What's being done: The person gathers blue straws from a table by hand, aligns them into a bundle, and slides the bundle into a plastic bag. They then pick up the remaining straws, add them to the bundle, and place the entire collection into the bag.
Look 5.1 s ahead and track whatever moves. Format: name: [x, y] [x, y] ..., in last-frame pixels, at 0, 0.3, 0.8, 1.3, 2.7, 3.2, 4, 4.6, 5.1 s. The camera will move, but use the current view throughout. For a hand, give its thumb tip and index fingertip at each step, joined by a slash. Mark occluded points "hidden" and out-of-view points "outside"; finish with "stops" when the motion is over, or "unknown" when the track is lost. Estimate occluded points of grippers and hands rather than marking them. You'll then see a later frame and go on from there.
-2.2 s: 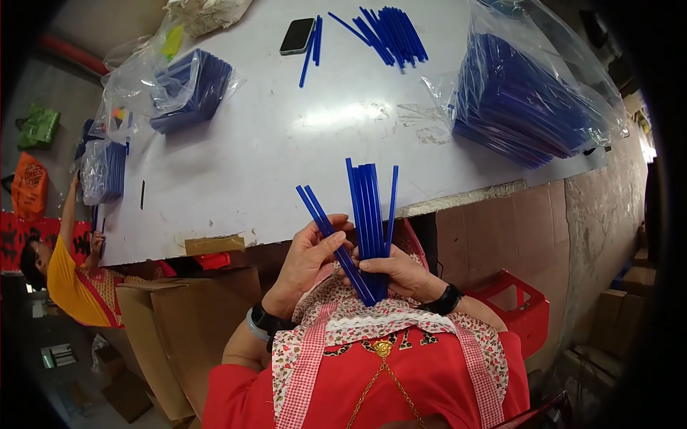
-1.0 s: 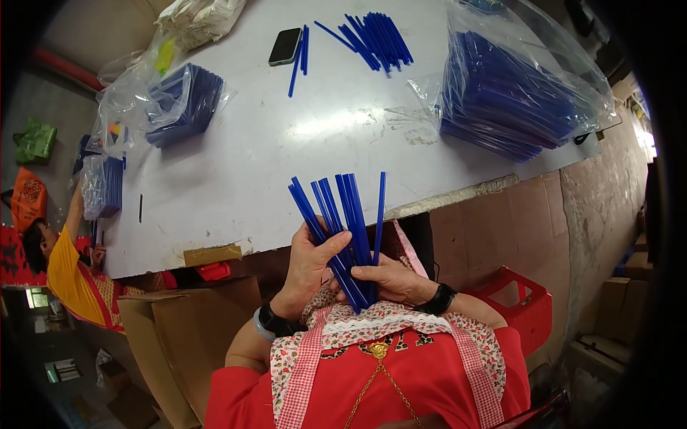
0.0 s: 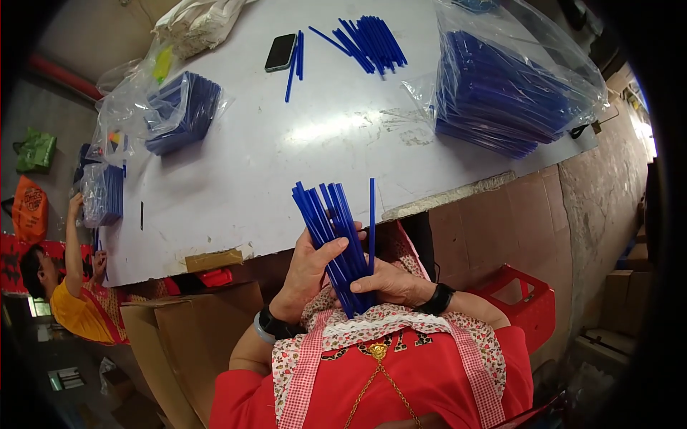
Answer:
handful of blue straws: [341, 248] [342, 242] [341, 241] [335, 282] [338, 234] outside hidden hidden hidden
large clear plastic bag of blue straws: [507, 89] [507, 89] [507, 89] [507, 89] [507, 89] [507, 89] [502, 80] [278, 105] [254, 151]
left hand: [344, 238]/[344, 218] [323, 239]/[332, 211] [334, 235]/[344, 206] [362, 272]/[374, 252] [338, 208]/[338, 186] [385, 44]/[386, 28] outside [109, 73]/[115, 67] [111, 135]/[110, 133]
right hand: [351, 279]/[335, 269] [351, 270]/[330, 261] [351, 267]/[329, 262] [374, 252]/[360, 225] [344, 280]/[335, 277] [553, 21]/[544, 3] [565, 49]/[563, 54] outside [368, 36]/[375, 27]

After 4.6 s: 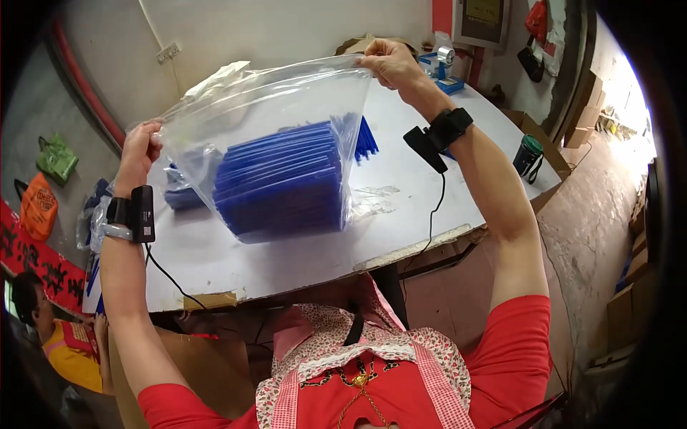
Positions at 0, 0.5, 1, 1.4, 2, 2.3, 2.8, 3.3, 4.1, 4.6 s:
large clear plastic bag of blue straws: [281, 175] [262, 205] [265, 219] [258, 224] [268, 227] [275, 213] [281, 191] [295, 197] [293, 206] [309, 210]
left hand: [166, 120]/[170, 118] [155, 168]/[154, 166] [143, 172]/[145, 168] [140, 175]/[142, 170] [138, 181]/[141, 173] [155, 226]/[164, 217] [198, 205]/[218, 186] [204, 180]/[212, 192] [212, 185]/[199, 187] [272, 231]/[273, 205]
right hand: [351, 61]/[358, 63] [338, 130]/[342, 124] [344, 87]/[351, 87] [335, 119]/[346, 115] [205, 211]/[191, 160] [208, 185]/[218, 188] [350, 105]/[337, 111] [390, 147]/[376, 147] [384, 154]/[381, 163] [384, 153]/[378, 162]

